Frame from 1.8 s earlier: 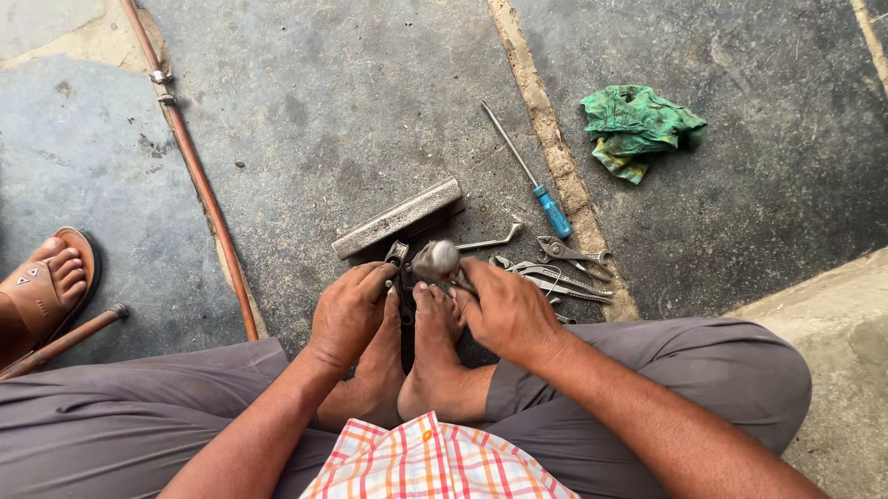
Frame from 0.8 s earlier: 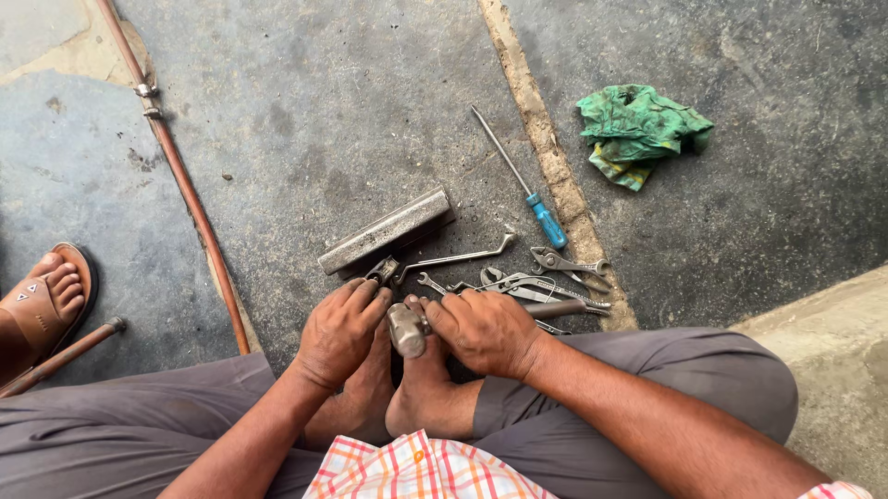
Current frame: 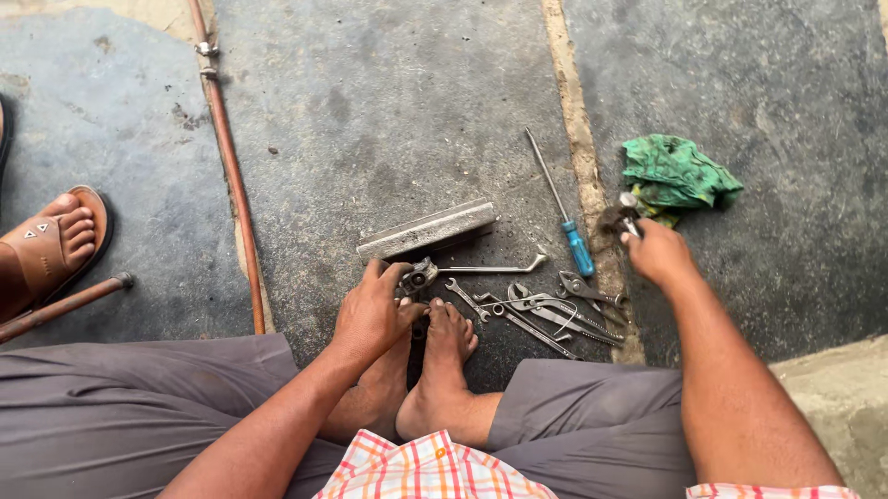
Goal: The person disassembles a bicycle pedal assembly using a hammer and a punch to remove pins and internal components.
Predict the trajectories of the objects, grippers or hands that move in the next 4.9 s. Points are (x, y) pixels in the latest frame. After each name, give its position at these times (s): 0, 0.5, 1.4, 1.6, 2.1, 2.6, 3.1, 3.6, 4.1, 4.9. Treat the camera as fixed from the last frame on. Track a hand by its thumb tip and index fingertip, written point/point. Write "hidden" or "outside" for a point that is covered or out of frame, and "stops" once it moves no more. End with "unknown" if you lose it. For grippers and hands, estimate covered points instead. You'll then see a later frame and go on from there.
steel hammer: (635, 233) (616, 258) stops
blue-handled screwdriver: (562, 208) (563, 202) (439, 305) (430, 300) (453, 277) (469, 329) (464, 344) (467, 334) (520, 284) (442, 321)
green rag: (676, 176) (676, 176) (676, 176) (681, 164) (646, 201) (540, 293) (662, 268) (688, 303) (544, 217) (544, 217)
left hand: (421, 310)/(406, 265) (413, 297)/(409, 273) (447, 279)/(458, 286) (443, 285)/(448, 285) (456, 287)/(452, 289) (480, 330)/(476, 319) (482, 343)/(477, 336) (473, 329)/(468, 319) (456, 289)/(454, 273) (443, 282)/(445, 252)
right hand: (622, 234)/(635, 230) (575, 257)/(596, 237) (550, 280)/(572, 254) (662, 206)/(688, 153) (659, 205)/(678, 190) (557, 266)/(571, 247) (682, 245)/(699, 231) (696, 252)/(706, 259) (544, 345)/(566, 301) (542, 357)/(502, 303)

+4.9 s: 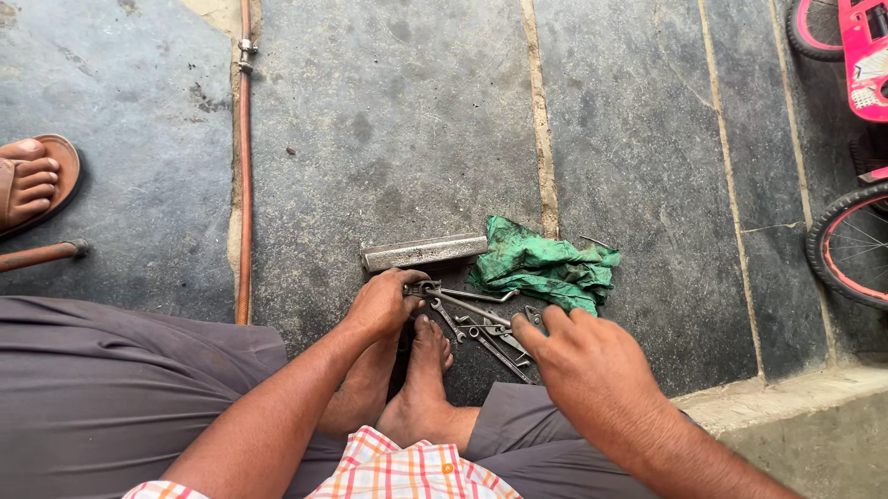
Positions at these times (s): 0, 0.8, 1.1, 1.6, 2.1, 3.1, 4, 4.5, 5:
blue-handled screwdriver: (497, 320) (485, 304) (483, 299) (482, 291) (488, 287) (495, 292) (494, 291) (477, 293) (475, 290)
steel rail block: (423, 252) (423, 252) (423, 252) (423, 252) (423, 252) (401, 243) (388, 239) stops
left hand: (421, 304)/(425, 277) (416, 317)/(413, 265) (426, 327)/(409, 264) (426, 324)/(409, 260) (423, 325)/(404, 260) (364, 263)/(350, 251) (410, 297)/(433, 268) (436, 323)/(423, 256) (425, 315)/(422, 258)
right hand: (549, 363)/(519, 318) (521, 332)/(508, 290) (511, 313)/(522, 287) (509, 297)/(529, 293) (524, 315)/(528, 302) (517, 302)/(538, 287) (518, 311)/(540, 315) (510, 326)/(519, 316) (498, 303)/(514, 278)

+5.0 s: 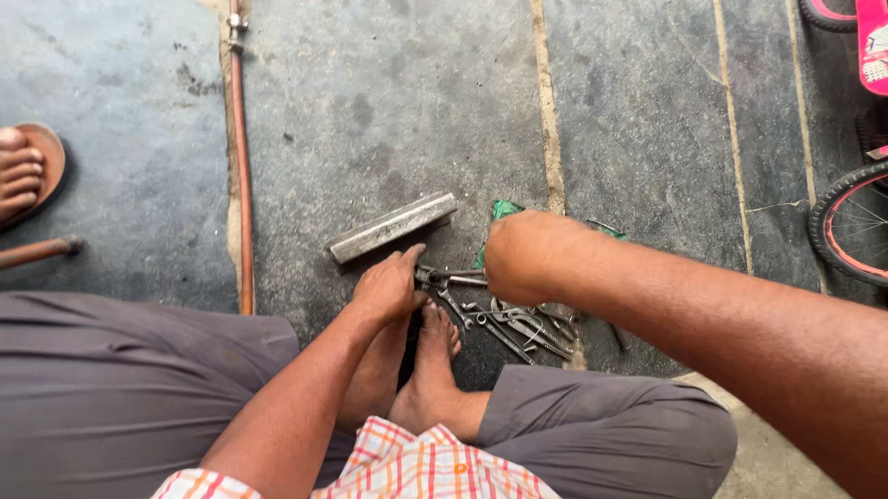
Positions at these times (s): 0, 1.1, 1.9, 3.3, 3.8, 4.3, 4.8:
blue-handled screwdriver: (479, 276) (479, 270) (469, 278) (494, 284) (542, 306) (508, 302) (505, 264)
left hand: (424, 301)/(420, 243) (426, 298)/(422, 256) (441, 308)/(419, 242) (416, 287)/(422, 254) (405, 282)/(410, 259) (421, 300)/(417, 245) (426, 305)/(411, 249)
right hand: (502, 290)/(518, 263) (514, 283)/(525, 272) (503, 299)/(501, 273) (516, 292)/(543, 291) (576, 326)/(593, 316) (534, 320)/(548, 316) (526, 281)/(541, 285)

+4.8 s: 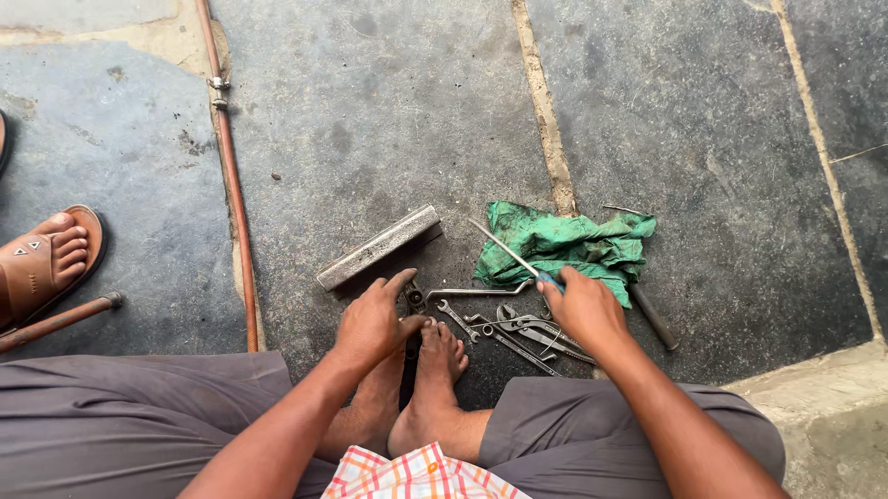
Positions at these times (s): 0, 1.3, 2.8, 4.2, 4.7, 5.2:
blue-handled screwdriver: (527, 266) (516, 226) stops
dark metal pedal assembly: (413, 299) (419, 297) (419, 288) (382, 259) (411, 260) (429, 291)
small metal washer: hidden hidden hidden outside outside (573, 333)
left hand: (427, 323)/(408, 268) (388, 318)/(387, 290) (380, 292)/(383, 269) (387, 269)/(391, 228) (402, 270)/(402, 226) (413, 318)/(398, 259)
right hand: (541, 284)/(564, 286) (431, 319)/(425, 258) (727, 379)/(735, 370) outside outside/(869, 494) (576, 347)/(576, 320)

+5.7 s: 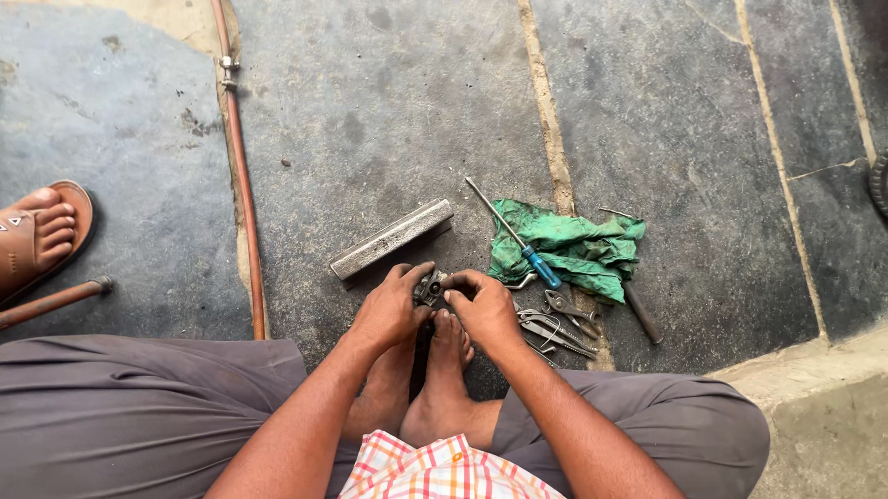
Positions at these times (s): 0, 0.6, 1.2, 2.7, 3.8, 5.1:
dark metal pedal assembly: (429, 290) (427, 293) (427, 294) (388, 256) (428, 272) (436, 276)
small metal nut: hidden hidden hidden (751, 496) (756, 349) (490, 276)
left hand: (430, 315)/(430, 259) (426, 313)/(428, 266) (424, 313)/(427, 270) (393, 281)/(389, 261) (434, 290)/(427, 239) (442, 300)/(432, 250)
right hand: (448, 295)/(446, 284) (441, 290)/(440, 281) (437, 286)/(440, 277) (748, 491)/(751, 482) (768, 369)/(773, 341) (490, 282)/(491, 268)

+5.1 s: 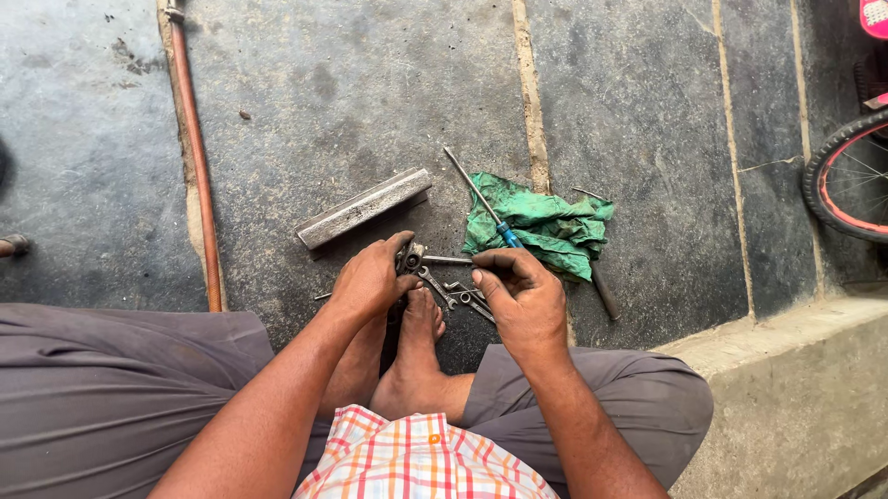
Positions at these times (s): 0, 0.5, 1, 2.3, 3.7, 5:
small metal nut: (475, 268) (415, 261) (414, 257) hidden hidden hidden
steel ring spanner: hidden hidden hidden hidden (544, 267) (445, 194)
left hand: (417, 286)/(408, 232) (412, 284)/(407, 233) (408, 285)/(402, 233) (413, 282)/(412, 238) (407, 272)/(412, 262) (403, 284)/(405, 248)
right hand: (474, 274)/(476, 259) (418, 269)/(422, 261) (414, 277)/(413, 263) (424, 263)/(437, 262) (540, 282)/(533, 260) (426, 263)/(418, 258)

